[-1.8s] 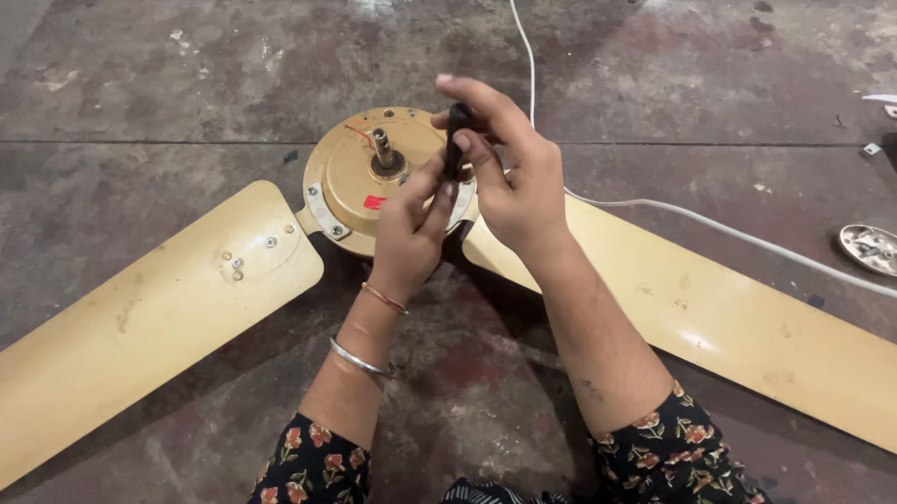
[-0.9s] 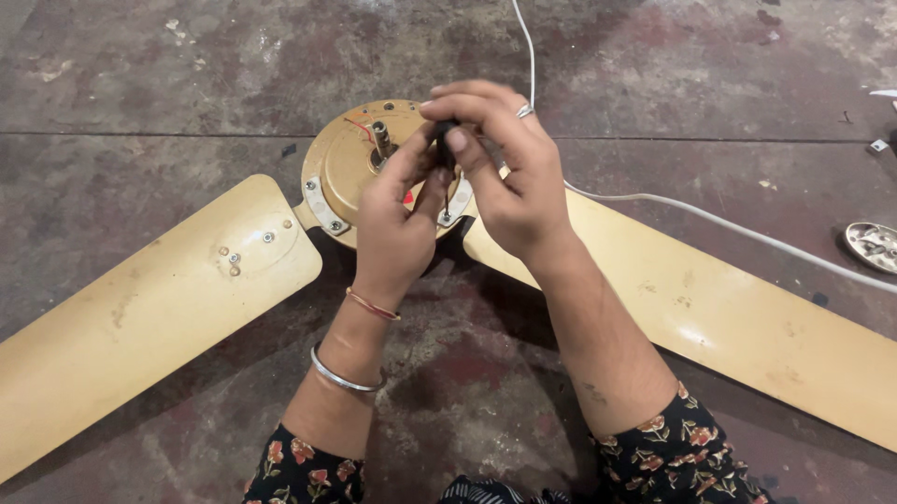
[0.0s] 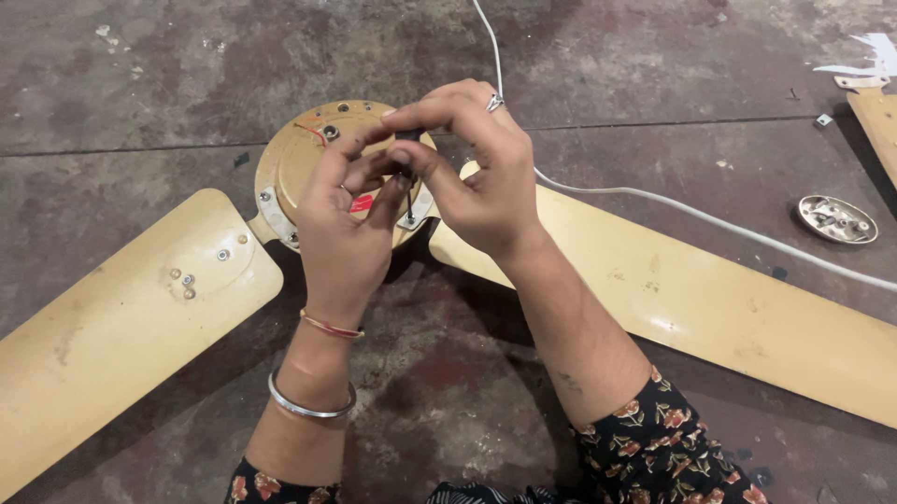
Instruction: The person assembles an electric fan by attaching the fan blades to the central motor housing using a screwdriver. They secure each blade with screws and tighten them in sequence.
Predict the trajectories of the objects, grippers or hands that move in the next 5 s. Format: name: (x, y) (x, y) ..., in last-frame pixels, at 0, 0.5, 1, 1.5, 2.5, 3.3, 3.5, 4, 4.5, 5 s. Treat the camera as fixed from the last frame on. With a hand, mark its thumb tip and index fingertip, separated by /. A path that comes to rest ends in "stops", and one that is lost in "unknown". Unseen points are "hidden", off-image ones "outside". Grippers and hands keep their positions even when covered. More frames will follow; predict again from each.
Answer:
left hand: (405, 178)/(382, 129) (422, 196)/(398, 136) (418, 177)/(382, 122) (404, 172)/(397, 131) (420, 174)/(386, 125) (427, 179)/(383, 126) (419, 179)/(381, 127) (419, 182)/(391, 149) (414, 174)/(404, 131) (421, 177)/(394, 152)
right hand: (396, 141)/(395, 116) (396, 154)/(388, 129) (400, 156)/(395, 126) (413, 136)/(393, 113) (404, 162)/(407, 121) (408, 150)/(398, 124) (415, 138)/(392, 119) (393, 170)/(398, 149) (425, 131)/(409, 107) (394, 159)/(413, 141)

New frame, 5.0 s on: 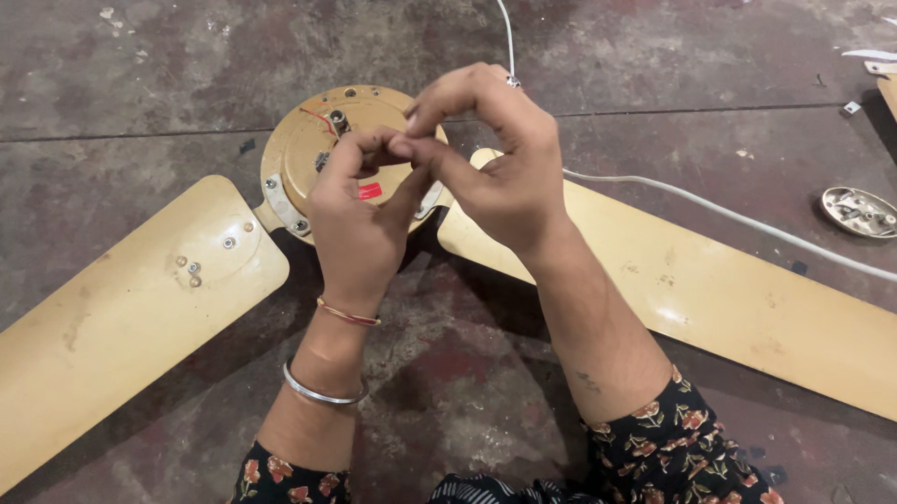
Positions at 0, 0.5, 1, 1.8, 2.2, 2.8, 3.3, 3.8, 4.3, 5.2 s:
black-handled screwdriver: (418, 133) (416, 134) (426, 142) (420, 141) (431, 129) (410, 136) (420, 134) (413, 134) (406, 130) (493, 110)
small silver screw: (419, 212) (418, 210) (419, 212) (423, 209) (422, 210) (424, 210) (446, 273) (446, 273) hidden hidden
left hand: (429, 164)/(402, 137) (407, 157)/(409, 130) (433, 174)/(412, 134) (417, 161)/(412, 120) (429, 162)/(414, 131) (406, 161)/(398, 122) (409, 198)/(399, 196) (435, 271)/(424, 254) (438, 266)/(440, 264) (371, 179)/(363, 169)
right hand: (403, 144)/(422, 125) (410, 126)/(423, 98) (421, 133)/(433, 104) (428, 112)/(412, 97) (418, 125)/(422, 105) (413, 138)/(404, 106) (420, 133)/(414, 87) (415, 139)/(410, 84) (408, 137)/(407, 87) (484, 93)/(495, 42)

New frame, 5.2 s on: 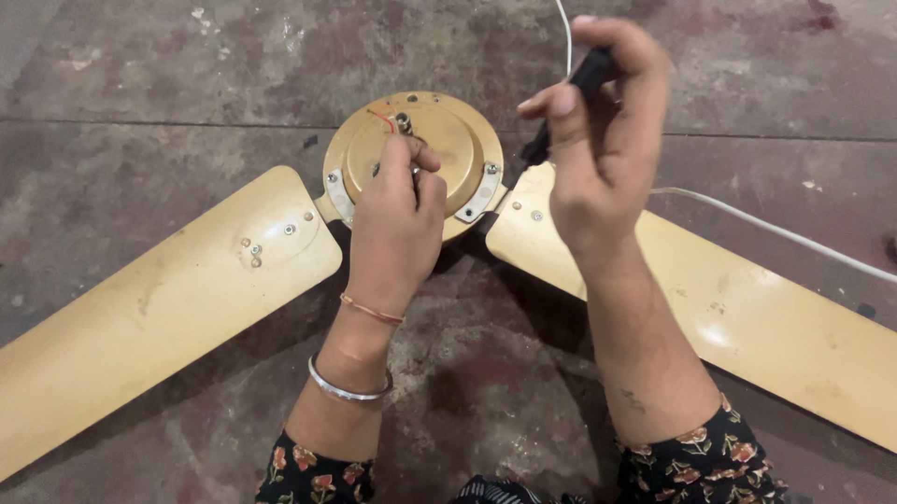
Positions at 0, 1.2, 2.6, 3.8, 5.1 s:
black-handled screwdriver: (563, 109) hidden (568, 294) (595, 328) (491, 84)
left hand: (429, 171)/(422, 161) (456, 174)/(488, 171) outside (458, 194)/(427, 134) (440, 199)/(451, 182)
right hand: (555, 92)/(575, 44) (540, 199)/(531, 175) (515, 350)/(501, 315) (483, 335)/(469, 319) (498, 54)/(507, 9)

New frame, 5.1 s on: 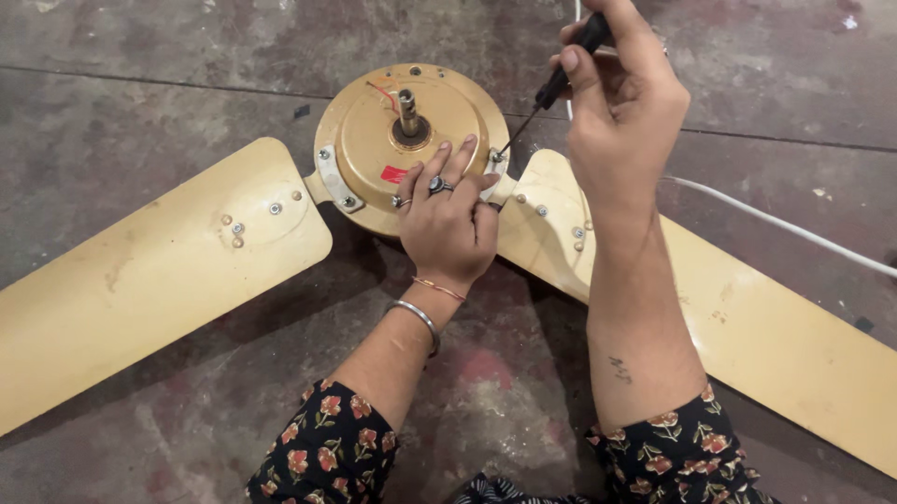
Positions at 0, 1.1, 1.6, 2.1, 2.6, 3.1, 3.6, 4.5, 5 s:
black-handled screwdriver: (556, 81) (557, 79) (550, 80) (546, 85) (519, 80) (514, 97) (562, 89) (558, 94) (558, 75)
left hand: (479, 199)/(490, 182) (478, 200)/(492, 181) (486, 194)/(495, 181) (485, 144)/(494, 95) (501, 126)/(511, 71) (517, 114)/(512, 106) (505, 166)/(514, 136) (477, 173)/(483, 122) (505, 146)/(496, 81)
right hand: (566, 48)/outside (543, 60)/(580, 13) (561, 49)/(561, 7) (546, 52)/(547, 28) (509, 68)/(511, 33) (529, 77)/(504, 45) (572, 45)/(586, 12) (573, 51)/(577, 51) (533, 63)/(571, 28)

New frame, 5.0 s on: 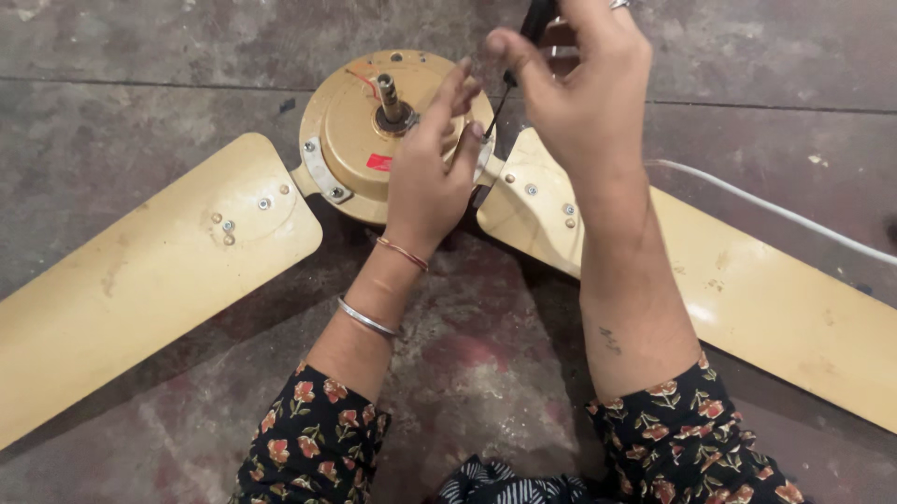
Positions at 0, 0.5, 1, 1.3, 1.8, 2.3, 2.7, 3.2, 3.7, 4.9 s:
black-handled screwdriver: (524, 45) (530, 30) (520, 34) (503, 48) (538, 32) (532, 32) (530, 32) (536, 32) (526, 39) (520, 48)
left hand: (479, 125)/(464, 57) (517, 63)/outside (502, 60)/(511, 13) (511, 66)/(489, 34) (517, 75)/(518, 29) (518, 71)/(507, 33) (514, 67)/(506, 31) (514, 75)/(529, 34) (510, 83)/(515, 49) (509, 86)/(512, 49)
right hand: (499, 34)/outside (531, 26)/outside (520, 29)/outside (515, 62)/(494, 21) (541, 41)/outside (543, 34)/(532, 9) (545, 35)/(535, 14) (527, 25)/outside (533, 36)/(529, 15) (519, 38)/(520, 22)

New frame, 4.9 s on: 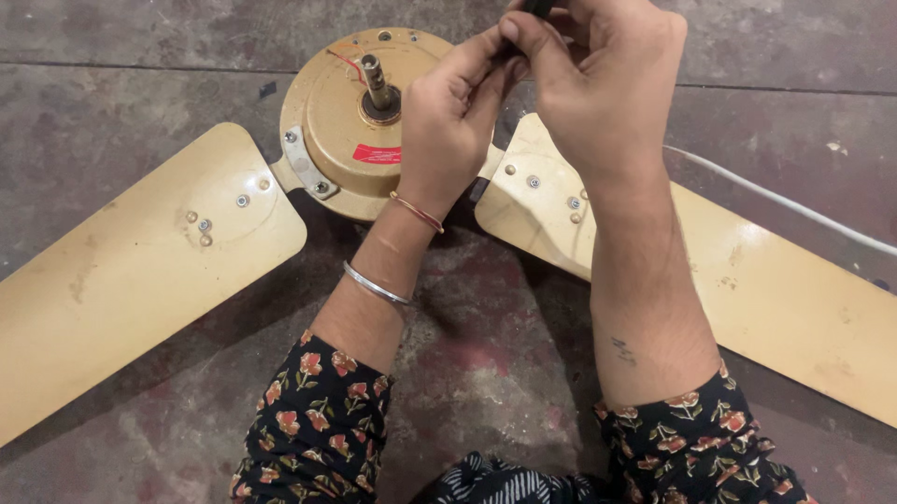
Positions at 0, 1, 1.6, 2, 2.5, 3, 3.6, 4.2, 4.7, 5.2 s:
black-handled screwdriver: (521, 25) (518, 25) (517, 27) (515, 31) (513, 32) (522, 37) (559, 43) (490, 94) (507, 74) (523, 39)
left hand: (508, 67)/(512, 25) (505, 68)/(509, 23) (502, 74)/(509, 3) (499, 77)/(502, 14) (496, 74)/(505, 14) (496, 92)/(498, 43) (478, 145)/(479, 87) (458, 149)/(447, 92) (451, 166)/(451, 104) (456, 166)/(450, 107)
right hand: (521, 13)/outside (520, 11)/(520, 2) (513, 28)/outside (511, 23)/outside (502, 22)/(515, 13) (508, 16)/outside outside outside/(492, 60) outside/(588, 13) outside

